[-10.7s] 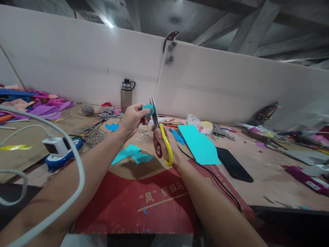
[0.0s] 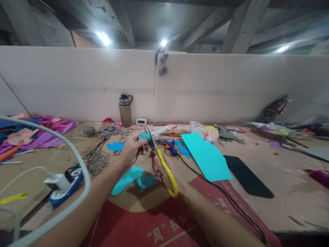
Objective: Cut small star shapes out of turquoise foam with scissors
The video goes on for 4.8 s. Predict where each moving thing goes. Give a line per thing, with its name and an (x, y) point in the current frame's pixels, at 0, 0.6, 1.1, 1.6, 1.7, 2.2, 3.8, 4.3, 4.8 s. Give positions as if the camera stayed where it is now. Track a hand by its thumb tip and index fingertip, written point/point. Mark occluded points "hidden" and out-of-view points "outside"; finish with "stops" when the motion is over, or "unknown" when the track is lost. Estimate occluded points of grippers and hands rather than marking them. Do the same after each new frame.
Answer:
left hand: (151, 140)/(147, 141) (151, 141)/(146, 143) (150, 141)/(146, 143) (150, 139)/(146, 144) (150, 139)/(146, 144) (150, 139)/(146, 143) (148, 138)/(144, 142) (146, 135)/(140, 140) (147, 136)/(142, 141)

